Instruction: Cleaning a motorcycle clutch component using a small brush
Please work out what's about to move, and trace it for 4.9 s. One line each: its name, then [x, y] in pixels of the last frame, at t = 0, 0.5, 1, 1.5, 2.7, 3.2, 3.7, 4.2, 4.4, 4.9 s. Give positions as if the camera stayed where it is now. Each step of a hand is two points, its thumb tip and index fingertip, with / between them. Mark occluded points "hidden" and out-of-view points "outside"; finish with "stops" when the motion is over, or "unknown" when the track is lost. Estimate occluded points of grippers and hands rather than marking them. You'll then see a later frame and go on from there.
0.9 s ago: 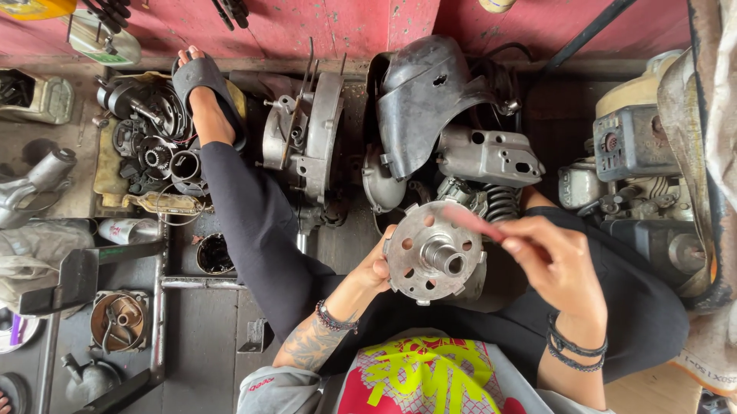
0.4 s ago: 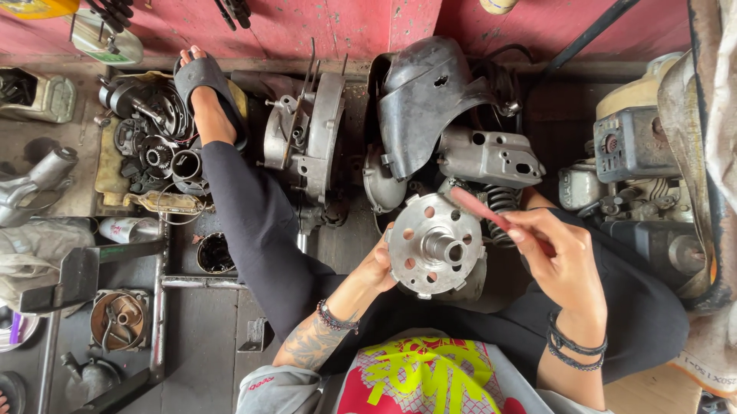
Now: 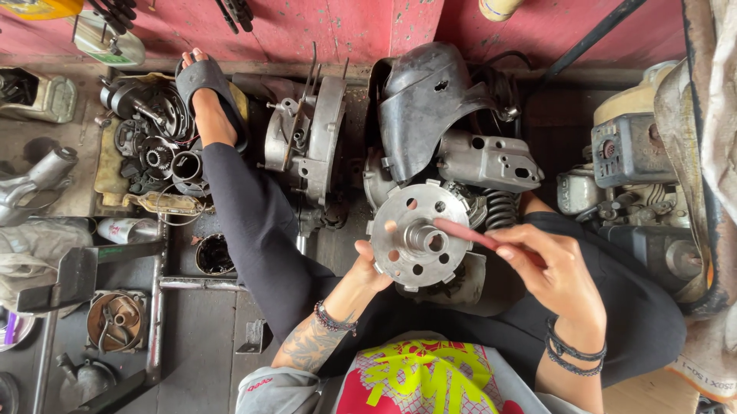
round perforated metal clutch plate: [421, 237] [416, 226] [434, 234] [423, 221] [455, 233] [425, 238] [423, 258] [423, 262] [431, 268] [438, 264]
small red-handled brush: [477, 238] [476, 261] [465, 264] [494, 250] [453, 293] [490, 237] [475, 231] [455, 264] [476, 228] [447, 268]
left hand: [347, 271]/[367, 233] [377, 264]/[400, 222] [375, 262]/[404, 223] [396, 257]/[408, 200] [438, 229]/[457, 235] [422, 262]/[441, 240] [411, 230]/[443, 229] [420, 259]/[447, 231] [431, 297]/[421, 249] [420, 257]/[424, 253]
right hand: [500, 252]/[496, 238] [503, 272]/[496, 260] [496, 273]/[490, 263] [517, 264]/[515, 252] [469, 252]/[476, 260] [507, 239]/[491, 242] [492, 236]/[491, 235] [471, 262]/[473, 263] [495, 236]/[495, 235] [467, 267]/[468, 262]

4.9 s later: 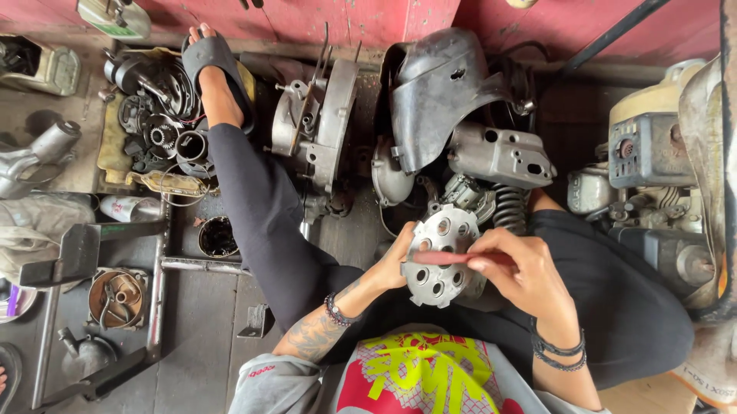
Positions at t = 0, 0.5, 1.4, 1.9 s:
small red-handled brush: [451, 259] [474, 224] [444, 275] [468, 242]
left hand: [424, 247]/[429, 244] [422, 242]/[474, 228] [436, 267]/[461, 237] [427, 273]/[466, 226]
right hand: [472, 258]/[474, 254] [496, 234]/[491, 228] [465, 278]/[465, 270] [485, 251]/[486, 244]

